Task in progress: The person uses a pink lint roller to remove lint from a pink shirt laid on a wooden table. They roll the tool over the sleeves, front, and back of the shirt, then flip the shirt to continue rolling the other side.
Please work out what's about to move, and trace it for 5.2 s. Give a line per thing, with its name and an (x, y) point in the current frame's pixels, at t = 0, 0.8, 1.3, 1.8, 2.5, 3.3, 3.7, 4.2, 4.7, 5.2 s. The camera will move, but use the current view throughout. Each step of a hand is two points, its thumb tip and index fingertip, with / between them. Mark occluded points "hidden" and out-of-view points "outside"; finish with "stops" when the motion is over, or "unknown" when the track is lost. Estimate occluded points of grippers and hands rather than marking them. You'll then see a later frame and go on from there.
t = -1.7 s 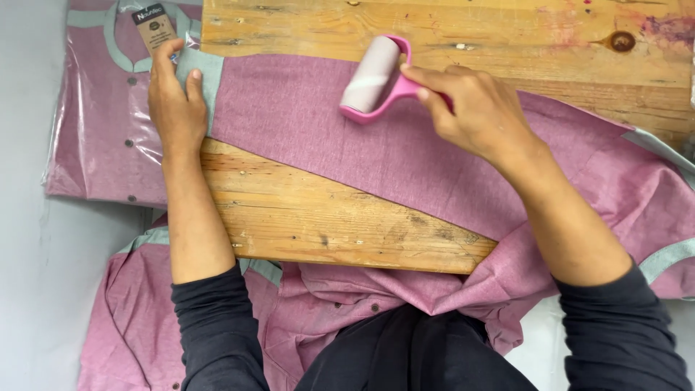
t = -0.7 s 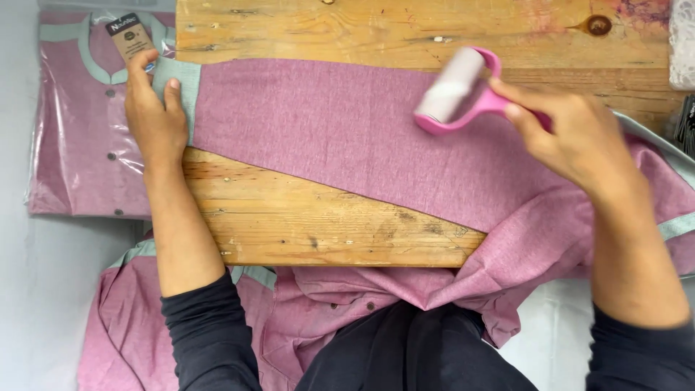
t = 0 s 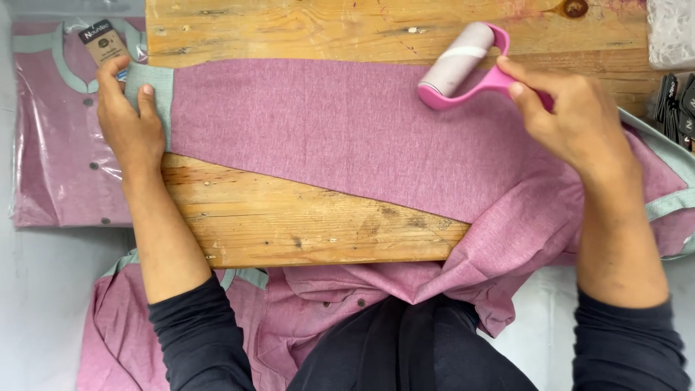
pink lint roller: (480, 72) (234, 132) (457, 196) (317, 148) (460, 157) (512, 106) (506, 90) (483, 93) (628, 116) outside
pink shirt with grey collar: (483, 185) (471, 171) (504, 230) (509, 171) (482, 200) (479, 189) (481, 188) (480, 190) (447, 210) (413, 230)
left hand: (143, 91)/(127, 61) (141, 94)/(121, 61) (135, 90)/(114, 62) stops
right hand: (517, 92)/(507, 65) (269, 136)/(254, 117) (535, 197)/(508, 166) (353, 144)/(329, 143) (512, 167)/(490, 138) (564, 108)/(544, 84) (540, 85)/(526, 65) (514, 101)/(496, 79) unknown

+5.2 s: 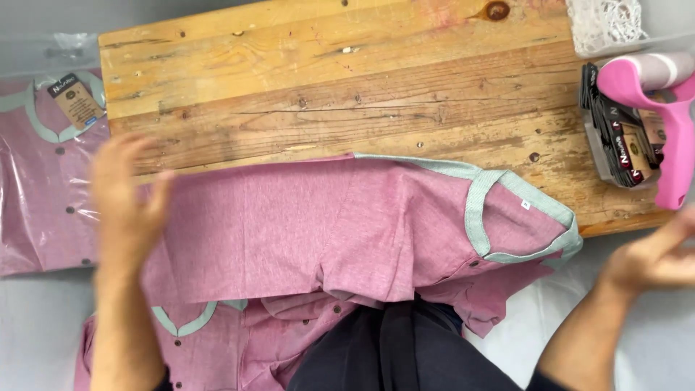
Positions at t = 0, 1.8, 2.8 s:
pink shirt with grey collar: (375, 234) hidden (369, 166)

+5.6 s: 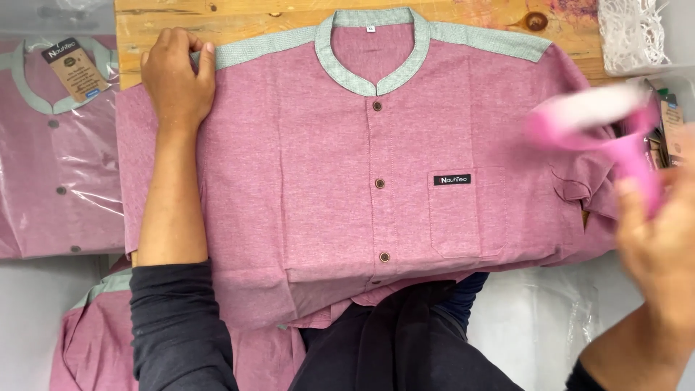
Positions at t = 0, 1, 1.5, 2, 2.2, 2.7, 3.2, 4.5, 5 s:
pink lint roller: (608, 133) (525, 194) (478, 70) (541, 146) (513, 43) (539, 238) (414, 108) (361, 161) (250, 33)
left hand: (207, 45)/(198, 53) (210, 46)/(196, 53) (208, 45)/(194, 54) (208, 46)/(194, 53) (206, 45)/(193, 54) (208, 46)/(194, 55) (208, 45)/(194, 54) (195, 48)/(177, 60) (194, 49)/(176, 61)
right hand: (598, 195)/(626, 145) (553, 228)/(544, 185) (504, 102)/(494, 73) (566, 178)/(558, 144) (530, 74)/(526, 43) (576, 274)/(558, 231) (444, 143)/(428, 110) (396, 189)/(373, 153) (277, 56)/(267, 26)

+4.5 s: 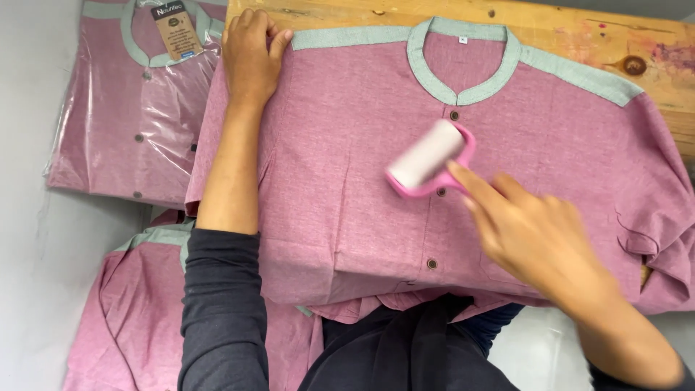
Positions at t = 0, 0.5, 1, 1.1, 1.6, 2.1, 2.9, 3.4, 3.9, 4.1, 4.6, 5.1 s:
pink lint roller: (439, 167) (357, 27) (460, 188) (441, 182) (329, 69) (455, 211) (460, 217) (300, 151) (457, 228) (362, 212) (358, 211) (298, 215)
pink shirt with grey collar: (434, 204) (434, 204) (434, 204) (434, 204) (434, 204) (434, 204) (434, 204) (428, 233) (420, 179) (419, 185) (418, 181) (424, 185)
left hand: (290, 32)/(272, 40) (289, 33)/(271, 41) (289, 31)/(272, 39) (287, 26)/(272, 38) (268, 27)/(269, 35) (281, 34)/(275, 39) (277, 28)/(274, 30) (237, 53)/(239, 50) (230, 220)/(231, 202) (206, 168)/(210, 139) (186, 136)/(204, 127) (188, 138)/(202, 127)
right hand: (469, 202)/(453, 162) (377, 53)/(373, 23) (490, 221)/(473, 180) (472, 217)/(457, 176) (352, 104)/(344, 72) (499, 244)/(473, 210) (503, 250)/(473, 215) (329, 173)/(308, 149) (502, 256)/(470, 226) (403, 234)/(372, 208) (405, 238)/(373, 209) (339, 238)/(308, 214)

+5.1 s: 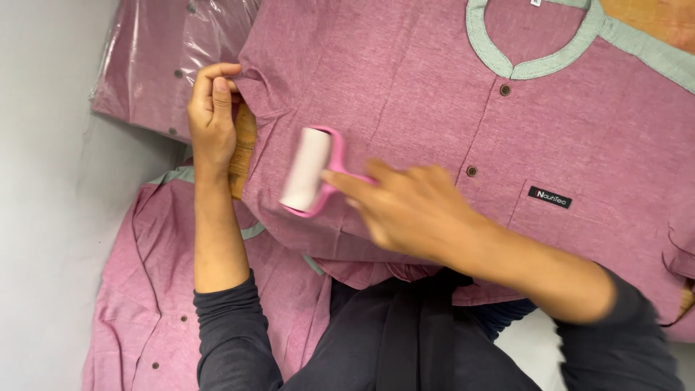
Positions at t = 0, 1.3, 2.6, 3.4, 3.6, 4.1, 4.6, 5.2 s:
pink lint roller: (321, 174) (395, 149) (568, 151) (614, 195) (651, 175) (653, 113) outside (682, 277)
pink shirt with grey collar: (458, 163) (457, 139) (465, 169) stops
left hand: (222, 78)/(237, 70) (222, 81)/(243, 75) (280, 40)/(289, 48) outside outside outside stops
right hand: (359, 204)/(331, 175) (436, 188)/(411, 150) (597, 193)/(590, 154) (650, 238)/(645, 192) (681, 218)/(678, 179) (665, 167)/(676, 121) outside (689, 334)/outside

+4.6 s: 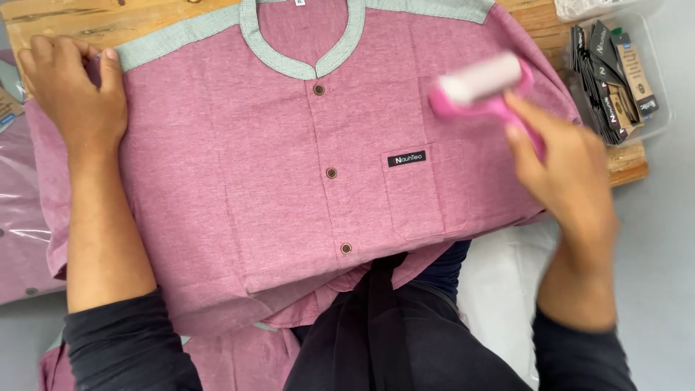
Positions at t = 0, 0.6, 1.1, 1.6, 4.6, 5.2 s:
pink lint roller: (489, 96) (526, 174) (398, 125) (573, 199) (277, 119) (285, 129)
right hand: (515, 129)/(505, 96) (552, 218)/(550, 179) (432, 156)/(417, 122) (628, 222)/(608, 195) (315, 139)/(292, 108) (325, 161)/(301, 123)

